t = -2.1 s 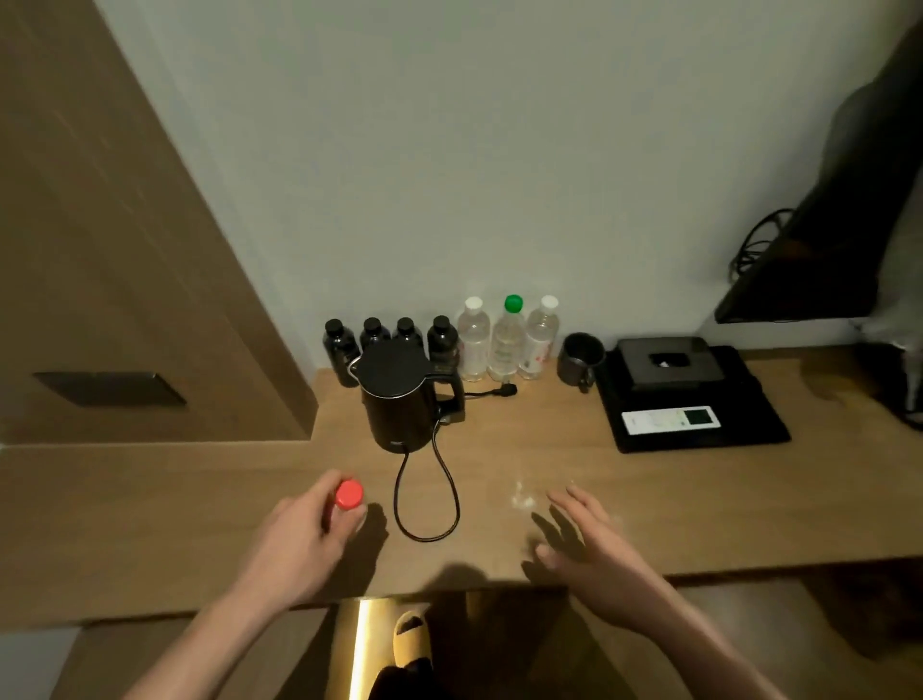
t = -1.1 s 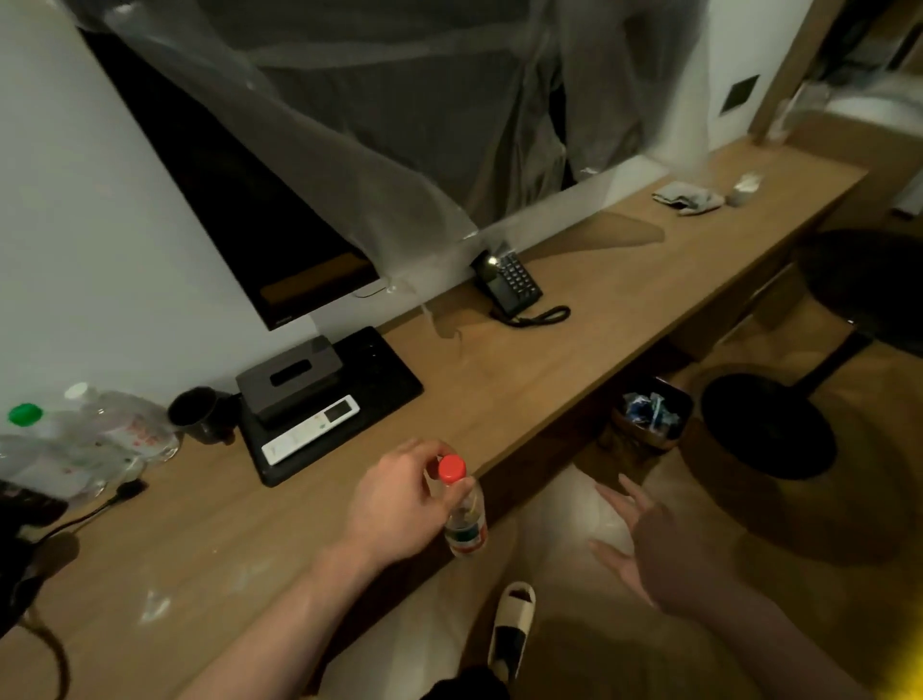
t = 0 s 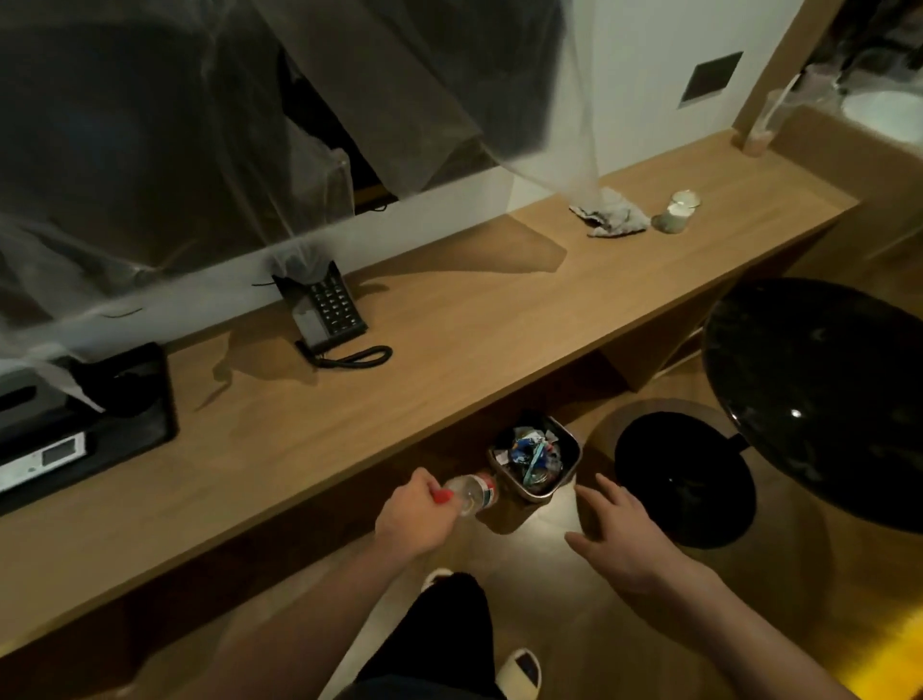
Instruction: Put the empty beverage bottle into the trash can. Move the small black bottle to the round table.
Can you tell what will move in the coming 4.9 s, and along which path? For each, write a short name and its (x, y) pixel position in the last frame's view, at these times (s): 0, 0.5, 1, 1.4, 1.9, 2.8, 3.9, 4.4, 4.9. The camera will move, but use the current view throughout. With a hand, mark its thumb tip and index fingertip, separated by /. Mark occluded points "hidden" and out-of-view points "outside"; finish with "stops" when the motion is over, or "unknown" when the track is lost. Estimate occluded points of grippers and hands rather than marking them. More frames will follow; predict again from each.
clear bottle with red cap: (467, 494) (519, 457) (524, 445) (526, 457) (525, 467) (525, 467) hidden hidden hidden
left hand: (461, 491)/(443, 491) (526, 442)/(513, 445) (544, 432)/(526, 435) (552, 469)/(536, 454) (552, 452)/(524, 427) outside/(116, 694) outside outside outside
right hand: (562, 525)/(579, 476) (606, 439)/(612, 408) (600, 423)/(600, 400) (600, 427)/(592, 407) (601, 416)/(581, 384) (312, 583)/(276, 516) outside outside outside

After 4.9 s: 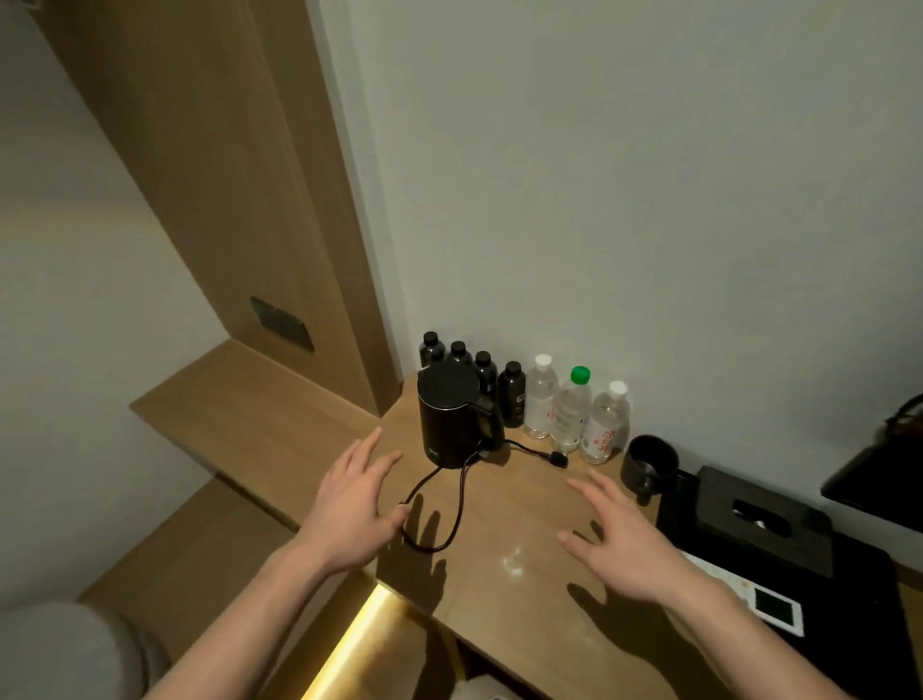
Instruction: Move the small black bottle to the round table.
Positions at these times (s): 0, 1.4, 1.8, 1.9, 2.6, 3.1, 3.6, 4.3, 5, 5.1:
small black bottle: (431, 352) (431, 345) (423, 320) (418, 302) (455, 386) (473, 536) outside hidden hidden hidden
small black bottle: (459, 357) (450, 356) (449, 335) (450, 322) (548, 430) (580, 646) outside hidden hidden hidden
left hand: (412, 503)/(405, 443) (428, 347)/(432, 338) (421, 312)/(425, 300) (417, 295)/(419, 281) (454, 373)/(459, 346) (481, 527)/(503, 489) outside unknown
right hand: (555, 534)/(564, 470) (455, 350)/(459, 344) (458, 324)/(452, 317) (462, 309)/(455, 299) (546, 401)/(550, 376) (587, 636)/(614, 598) outside unknown

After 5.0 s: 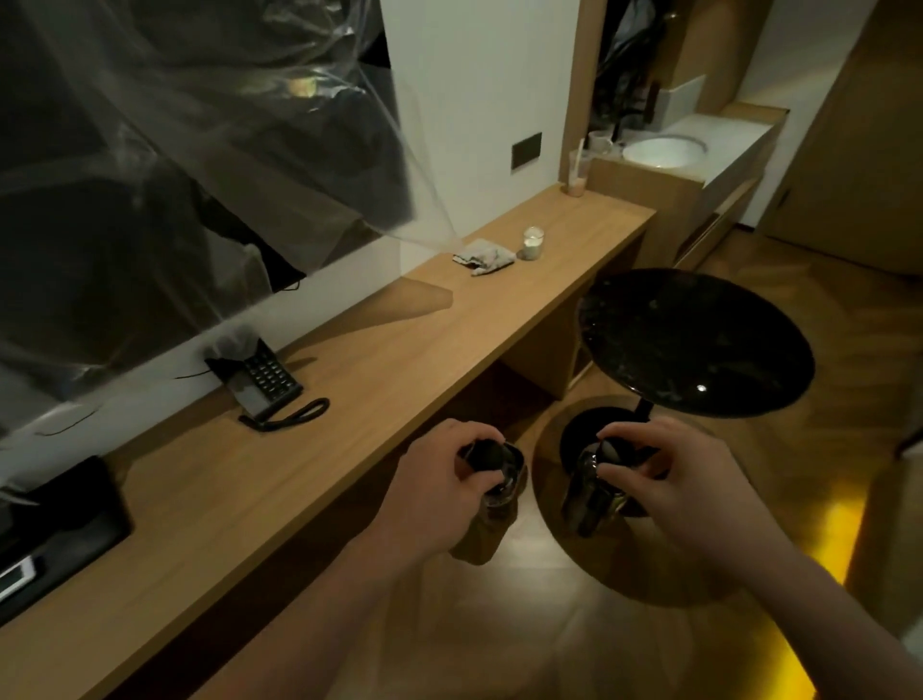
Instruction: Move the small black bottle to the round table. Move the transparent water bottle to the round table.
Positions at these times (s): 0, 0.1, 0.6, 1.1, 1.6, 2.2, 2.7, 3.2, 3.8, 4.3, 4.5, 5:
small black bottle: (495, 476) (536, 460) (673, 426) (676, 353) (688, 338) (691, 325) (691, 323) (689, 325) (689, 325) hidden hidden hidden
small black bottle: (594, 491) (636, 466) (771, 401) (764, 332) (757, 318) (704, 303) (665, 307) (671, 299) (671, 299) hidden hidden hidden
left hand: (497, 469)/(504, 435) (539, 449)/(545, 414) (673, 410)/(671, 379) (681, 353)/(679, 331) (687, 333)/(685, 318) (699, 323)/(677, 309) (714, 335)/(680, 309) (706, 325)/(671, 294) (675, 453)/(611, 443) (587, 600)/(504, 609) (485, 619)/(392, 634) (226, 655)/outside
right hand: (605, 469)/(599, 428) (644, 449)/(637, 410) (763, 384)/(745, 357) (761, 334)/(753, 315) (758, 318)/(751, 302) (699, 302)/(687, 291) (663, 306)/(645, 301) (681, 281)/(657, 268) (672, 367)/(617, 349) (579, 452)/(512, 430) (494, 471)/(431, 450) (269, 508)/(209, 493)

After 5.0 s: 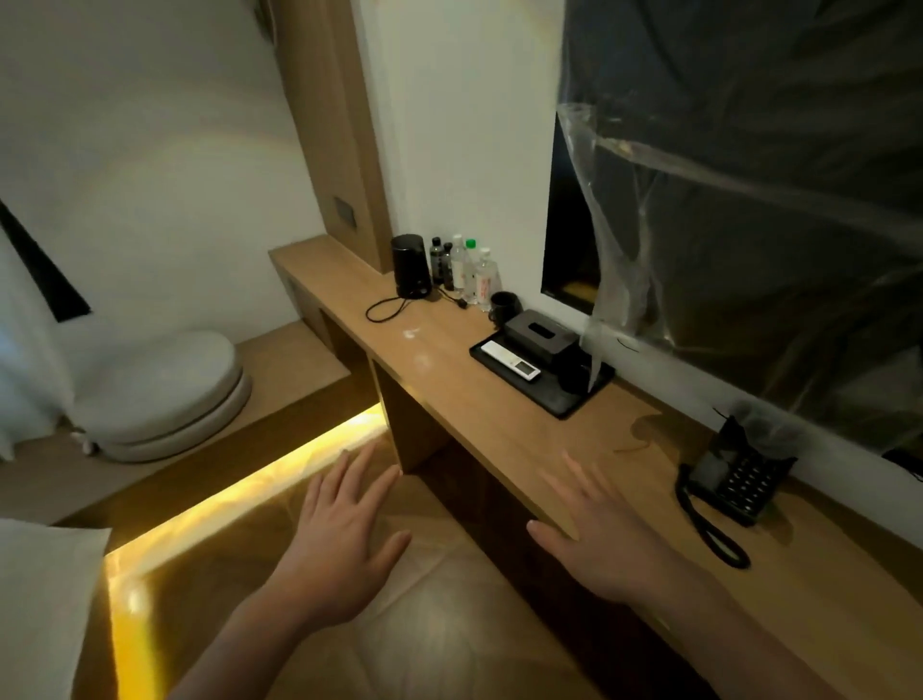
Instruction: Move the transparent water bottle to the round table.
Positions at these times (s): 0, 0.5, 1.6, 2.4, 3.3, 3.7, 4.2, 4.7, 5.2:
small black bottle: (437, 261) (437, 261) (437, 261) (437, 261) (439, 262) (426, 229) (397, 194) (382, 243) (369, 302)
small black bottle: (448, 267) (448, 267) (448, 267) (448, 267) (444, 268) (440, 246) (419, 207) (396, 259) (372, 331)
left hand: (416, 520)/(399, 453) (359, 384)/(350, 348) (345, 233)/(345, 215) (404, 222)/(414, 214) (424, 235)/(434, 235) (416, 201)/(422, 196) (377, 158)/(386, 152) (367, 206)/(378, 199) (342, 263)/(358, 254)
right hand: (529, 519)/(541, 460) (441, 380)/(455, 344) (397, 252)/(412, 239) (412, 227)/(428, 218) (441, 241)/(442, 244) (435, 222)/(436, 218) (404, 176)/(408, 170) (380, 224)/(387, 217) (346, 291)/(355, 284)

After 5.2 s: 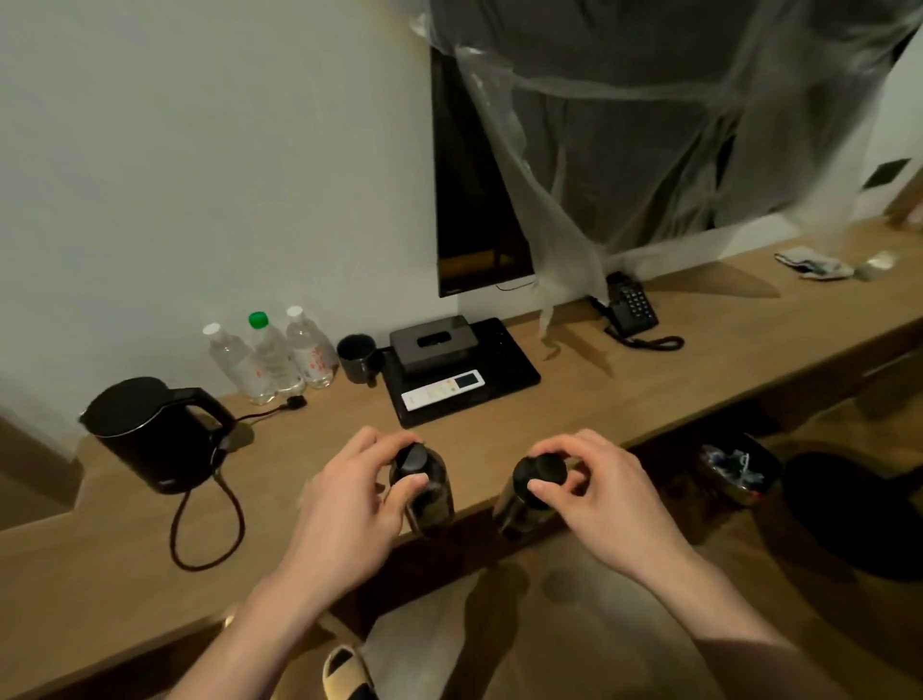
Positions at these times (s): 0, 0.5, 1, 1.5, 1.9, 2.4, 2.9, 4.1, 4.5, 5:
small black bottle: (425, 489) (702, 563) (913, 451) outside outside outside outside outside outside outside
small black bottle: (528, 497) (797, 584) outside outside outside outside outside outside outside outside
left hand: (423, 474)/(425, 431) (705, 536)/(708, 496) (918, 439)/outside outside outside outside outside outside outside outside
right hand: (530, 483)/(530, 458) (806, 575)/(809, 544) outside outside outside outside outside outside outside outside

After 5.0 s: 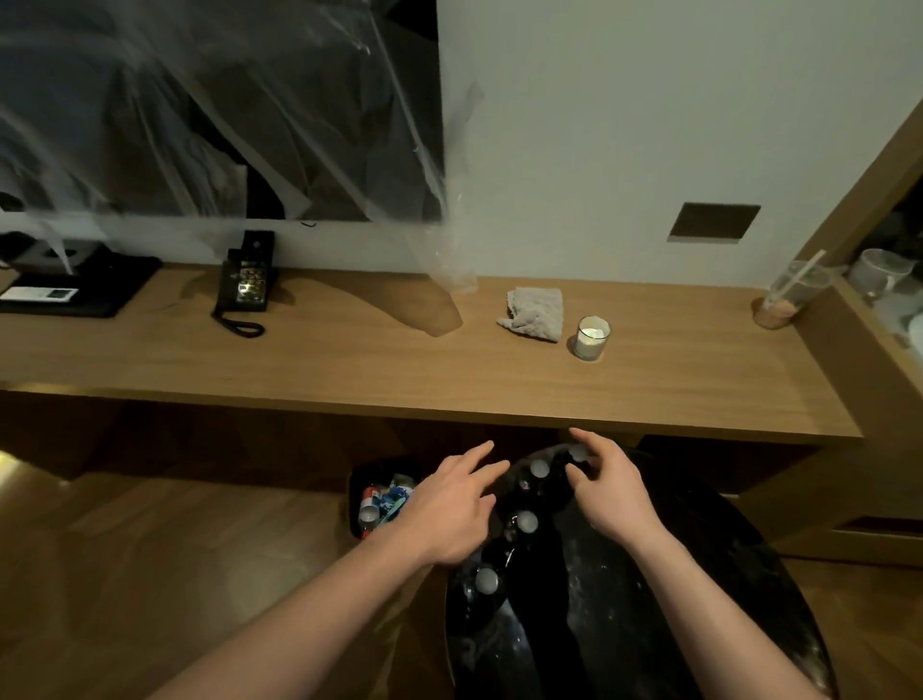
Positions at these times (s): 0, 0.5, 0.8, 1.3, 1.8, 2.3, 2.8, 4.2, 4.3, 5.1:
left hand: (495, 491)/(507, 454) (187, 521)/(186, 460) outside outside outside outside outside outside outside outside
right hand: (568, 465)/(575, 425) (311, 491)/(328, 428) (73, 518)/(123, 449) outside outside outside outside outside outside outside

